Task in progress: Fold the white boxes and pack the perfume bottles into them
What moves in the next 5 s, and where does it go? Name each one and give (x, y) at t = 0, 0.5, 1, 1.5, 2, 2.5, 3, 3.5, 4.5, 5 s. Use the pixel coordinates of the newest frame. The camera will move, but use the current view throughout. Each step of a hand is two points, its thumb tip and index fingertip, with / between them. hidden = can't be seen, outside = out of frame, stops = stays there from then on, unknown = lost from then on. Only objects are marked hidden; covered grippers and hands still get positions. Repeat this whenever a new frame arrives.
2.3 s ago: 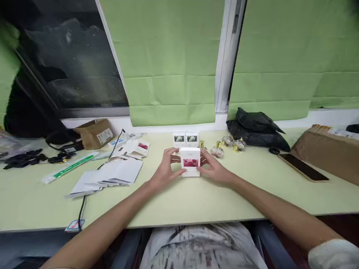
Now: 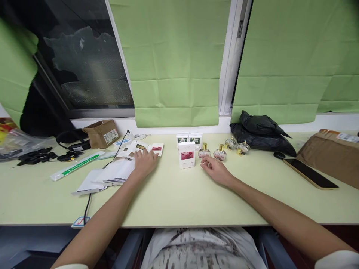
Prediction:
white perfume box with red flower picture: (187, 155) (187, 155) (187, 155) (187, 154) (187, 152) (191, 148) stops
white perfume box with red flower picture: (156, 150) (166, 153) (143, 132) (191, 155) (216, 138) (207, 144) (197, 152) (196, 152) (196, 149) (195, 149)
left hand: (157, 154)/(153, 153) (168, 159)/(157, 151) (151, 142)/(142, 135) (187, 171)/(187, 153) (185, 160)/(181, 153) (182, 156)/(178, 147) (189, 174)/(192, 156) (189, 172)/(193, 156) (190, 169)/(193, 153) (188, 165)/(191, 155)
right hand: (203, 164)/(202, 165) (198, 170)/(192, 168) (200, 167)/(198, 167) (201, 177)/(193, 166) (215, 155)/(215, 144) (210, 161)/(207, 150) (206, 167)/(200, 157) (202, 170)/(200, 156) (203, 165)/(199, 153) (201, 171)/(198, 155)

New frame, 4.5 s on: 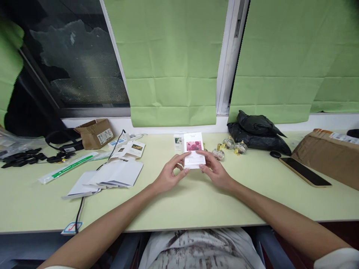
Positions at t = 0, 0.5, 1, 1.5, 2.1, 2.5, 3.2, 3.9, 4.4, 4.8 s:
white perfume box with red flower picture: (194, 149) (193, 150) (192, 148) (185, 156) (166, 146) (168, 149) stops
white cardboard insert: (127, 173) (127, 173) (127, 173) (127, 173) (127, 173) (127, 173) (130, 175) (184, 184) (185, 178) (186, 167)
left hand: (188, 169)/(191, 153) (185, 165)/(189, 155) (186, 167)/(181, 148) (174, 160)/(177, 150) (165, 154)/(161, 148) (166, 162)/(160, 148) (156, 167)/(152, 165) (186, 182)/(182, 171) (186, 170)/(184, 164) (182, 158)/(180, 153)
right hand: (201, 165)/(197, 153) (199, 171)/(196, 155) (201, 170)/(195, 158) (200, 167)/(202, 152) (203, 162)/(201, 153) (201, 166)/(198, 161) (200, 168)/(198, 165) (196, 174)/(198, 177) (196, 175)/(199, 169) (196, 173)/(200, 164)

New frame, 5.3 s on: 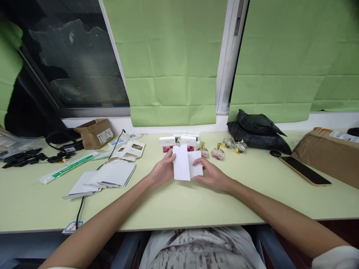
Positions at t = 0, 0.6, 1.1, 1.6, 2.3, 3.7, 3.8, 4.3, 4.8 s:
white perfume box with red flower picture: (190, 145) (190, 145) (190, 145) (190, 145) (190, 145) (185, 160) (185, 161) (182, 161) (187, 165)
white cardboard insert: (186, 163) (189, 160) (191, 166) (198, 158) (207, 148) (198, 164) (198, 166) (197, 171) (196, 166)
left hand: (178, 153)/(181, 148) (190, 166)/(183, 154) (193, 175)/(191, 159) (185, 163)/(184, 154) (186, 161)/(188, 158) (176, 163)/(184, 155) (176, 162)/(185, 155) (177, 164)/(185, 157) (180, 165)/(187, 159)
right hand: (195, 179)/(195, 166) (205, 159)/(202, 147) (198, 168)/(197, 169) (202, 160)/(199, 155) (209, 151)/(209, 147) (205, 167)/(199, 164) (204, 168)/(198, 165) (205, 170)/(200, 165) (204, 164)/(199, 162)

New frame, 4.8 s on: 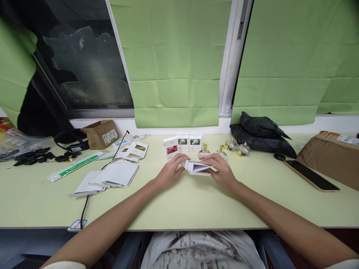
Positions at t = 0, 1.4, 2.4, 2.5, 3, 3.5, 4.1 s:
white perfume box with red flower picture: (190, 167) (195, 167) (187, 160) (187, 157) (191, 160) stops
white cardboard insert: (199, 168) (198, 165) (188, 157) hidden hidden hidden hidden
white cardboard insert: (122, 173) (122, 173) (122, 173) (122, 173) (122, 173) (112, 173) (155, 176)
left hand: (183, 167)/(190, 160) (181, 166)/(188, 159) (185, 165)/(184, 156) (187, 166)/(185, 156) (178, 159)/(178, 153) (135, 155)/(134, 152) (165, 171)/(159, 168)
right hand: (206, 166)/(201, 164) (200, 170)/(196, 164) (202, 170)/(206, 158) (202, 168)/(205, 159) (203, 166)/(205, 161) (202, 171)/(207, 174) (201, 173)/(205, 176)

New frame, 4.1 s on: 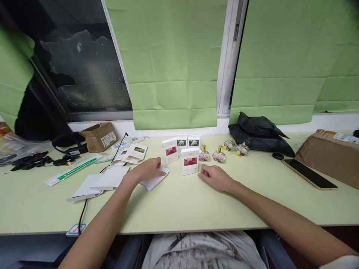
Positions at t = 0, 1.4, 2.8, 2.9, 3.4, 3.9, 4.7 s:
white cardboard insert: (154, 178) (191, 171) (191, 161) (191, 163) (195, 165) (197, 165) (209, 153)
left hand: (164, 173)/(158, 170) (184, 163)/(188, 161) (193, 173)/(189, 158) (195, 176)/(191, 161) (191, 174)/(192, 168) (189, 175)/(187, 168) (186, 164)/(178, 156)
right hand: (200, 174)/(204, 177) (204, 166)/(205, 160) (205, 163)/(200, 155) (202, 168)/(199, 164) (201, 170)/(200, 166) (202, 168)/(204, 163) (214, 155)/(217, 151)

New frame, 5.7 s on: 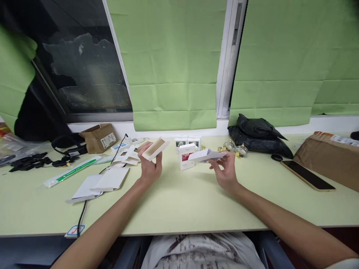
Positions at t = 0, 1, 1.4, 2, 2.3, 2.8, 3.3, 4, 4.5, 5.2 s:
white perfume box with red flower picture: (155, 149) (185, 169) (186, 168) (187, 169) (187, 169) (188, 171) (186, 171) (188, 171) (187, 175) (191, 175)
white cardboard insert: (206, 155) (207, 165) (205, 162) (201, 164) (202, 163) (201, 165) (201, 166) (201, 165) (199, 170) (193, 172)
left hand: (161, 153)/(151, 145) (184, 171)/(186, 162) (182, 170)/(184, 160) (183, 172)/(185, 161) (184, 173)/(186, 163) (184, 174)/(186, 172) (182, 174)/(184, 176) (184, 176)/(187, 174) (184, 179)/(186, 177) (184, 178)/(184, 171)
right hand: (211, 160)/(219, 154) (216, 167)/(222, 162) (213, 165)/(218, 160) (209, 168)/(212, 161) (210, 167)/(212, 161) (209, 169)/(210, 162) (209, 168)/(209, 161) (209, 168)/(208, 159) (206, 172)/(203, 161) (204, 176)/(197, 163)

